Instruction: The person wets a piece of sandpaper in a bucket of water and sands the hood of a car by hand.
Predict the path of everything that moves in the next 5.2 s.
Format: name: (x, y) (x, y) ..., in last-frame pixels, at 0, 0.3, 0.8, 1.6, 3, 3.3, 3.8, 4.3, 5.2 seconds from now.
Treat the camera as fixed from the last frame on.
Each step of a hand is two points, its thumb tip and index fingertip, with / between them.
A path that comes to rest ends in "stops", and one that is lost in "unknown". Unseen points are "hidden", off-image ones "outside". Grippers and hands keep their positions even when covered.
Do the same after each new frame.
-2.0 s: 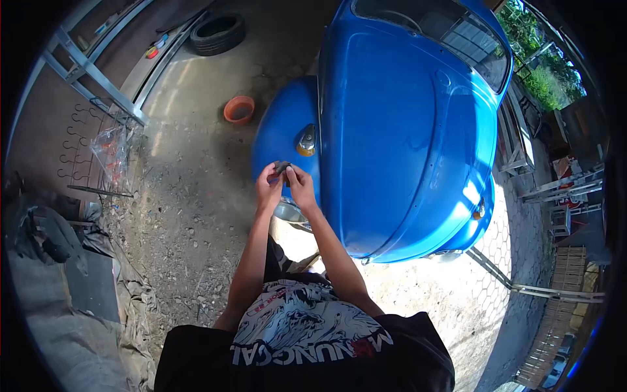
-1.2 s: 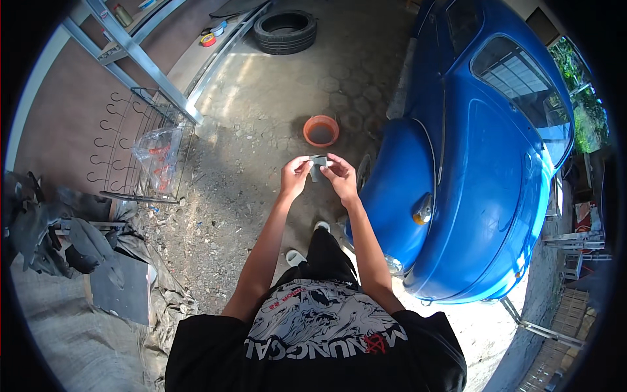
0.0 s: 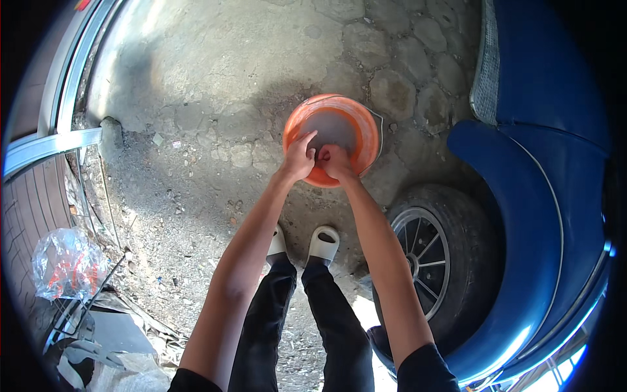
dark gray sandpaper piece: (318, 156) (315, 145) (362, 268) outside (601, 224) (599, 237) (596, 251) (590, 266) (590, 267)
left hand: (313, 149)/(316, 130) (309, 153)/(301, 131) (348, 270)/(344, 239) (498, 391)/(497, 378) unknown
right hand: (322, 157)/(324, 156) (324, 154)/(329, 151) (377, 292)/(406, 265) outside (596, 234)/(596, 226) (592, 243)/(593, 235) (591, 258)/(595, 248) (589, 271)/(589, 261) (588, 275)/(590, 261)

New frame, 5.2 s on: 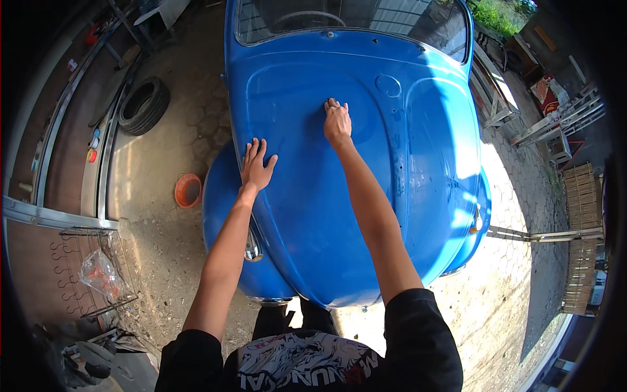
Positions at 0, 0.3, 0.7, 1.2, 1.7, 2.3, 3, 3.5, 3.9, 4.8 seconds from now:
dark gray sandpaper piece: (330, 103) (322, 144) (312, 112) (298, 133) (261, 98) (268, 93) (301, 142) (296, 144) (283, 130) (256, 210)
right hand: (328, 108)/(327, 103) (319, 151)/(318, 141) (309, 127)/(307, 112) (299, 154)/(292, 135) (253, 108)/(259, 94) (256, 111)/(264, 95) (283, 151)/(299, 141) (288, 148)/(291, 143) (278, 136)/(279, 131) (258, 207)/(262, 198)

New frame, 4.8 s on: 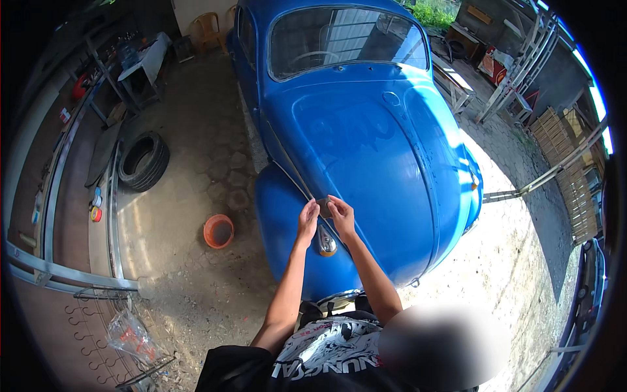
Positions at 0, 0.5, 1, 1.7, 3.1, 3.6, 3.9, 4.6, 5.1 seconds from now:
dark gray sandpaper piece: (324, 208) (368, 222) (398, 236) (434, 201) (412, 96) (435, 141) (433, 135) (411, 111) (429, 123)
left hand: (318, 205)/(315, 200) (366, 222)/(364, 217) (397, 234)/(392, 231) (436, 201)/(426, 195) (421, 147)/(411, 136) unknown
right hand: (328, 203)/(327, 196) (375, 220)/(374, 215) (404, 229)/(402, 228) (440, 199)/(438, 192) (406, 100)/(405, 94) (435, 154)/(432, 143) (431, 144)/(433, 135) (411, 114)/(409, 108) (422, 133)/(422, 120)

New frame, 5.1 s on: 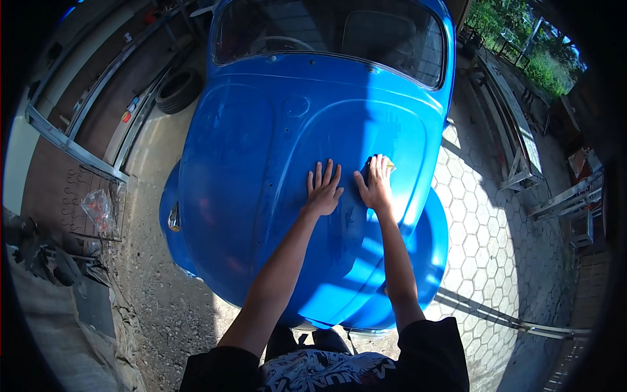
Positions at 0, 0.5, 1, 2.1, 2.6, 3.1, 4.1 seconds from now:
dark gray sandpaper piece: (382, 165) (385, 149) (390, 146) (396, 209) (420, 159) (390, 240) (378, 236)
left hand: (341, 188)/(338, 165) (339, 190)/(337, 167) (341, 190)/(339, 167) (333, 183)/(331, 162) (331, 183)/(327, 161) (329, 181)/(326, 160) (299, 203)/(285, 177)
right hand: (355, 174)/(376, 157) (358, 158)/(380, 144) (363, 153)/(385, 141) (361, 221)/(386, 203) (388, 157)/(411, 151) (353, 248)/(383, 235) (346, 236)/(380, 231)

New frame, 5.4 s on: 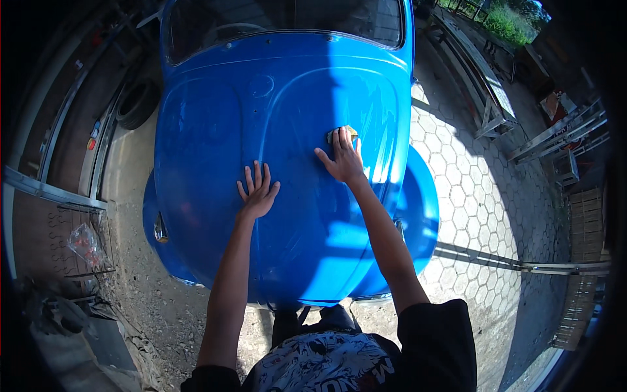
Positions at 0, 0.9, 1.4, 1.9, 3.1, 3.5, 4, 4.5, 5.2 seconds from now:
dark gray sandpaper piece: (343, 135) (341, 134) (342, 173) (337, 191) (341, 284) (347, 276) (398, 236) (400, 218) (382, 171)
left hand: (279, 183)/(265, 165) (275, 177)/(256, 159) (277, 183)/(259, 166) (299, 188)/(292, 175) (333, 285)/(332, 265) (339, 280)/(335, 256) (389, 241)/(387, 232) (390, 220)/(386, 209) (367, 167)/(372, 156)
right hand: (316, 151)/(339, 129) (310, 161)/(336, 135) (333, 184)/(353, 166) (347, 192)/(348, 193) (347, 291)/(357, 272) (352, 280)/(360, 268) (401, 242)/(404, 230) (413, 224)/(415, 215) (382, 179)/(389, 165)

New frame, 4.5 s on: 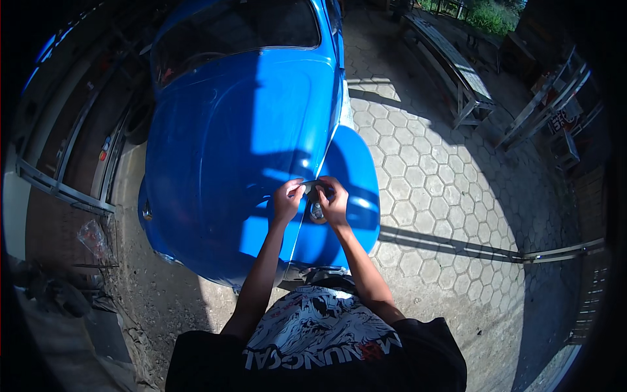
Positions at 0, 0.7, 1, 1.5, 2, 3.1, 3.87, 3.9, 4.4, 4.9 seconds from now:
dark gray sandpaper piece: (310, 185) (303, 152) (300, 153) (308, 93) (311, 105) (303, 109) (289, 197) (288, 198) (280, 252) (225, 287)
left hand: (303, 188)/(301, 181) (286, 149)/(288, 140) (287, 145)/(282, 130) (279, 157)/(276, 140) (280, 155)/(277, 137) (281, 153)/(277, 135) (252, 221)/(255, 216) (250, 223)/(254, 218) (270, 253)/(269, 240) (222, 292)/(218, 278)
right hand: (320, 188)/(321, 180) (303, 159)/(309, 146) (294, 163)/(307, 147) (302, 97)/(312, 88) (301, 122)/(315, 107) (291, 124)/(309, 110) (291, 210)/(296, 199) (292, 210)/(296, 200) (288, 255)/(283, 246) (230, 290)/(231, 271)

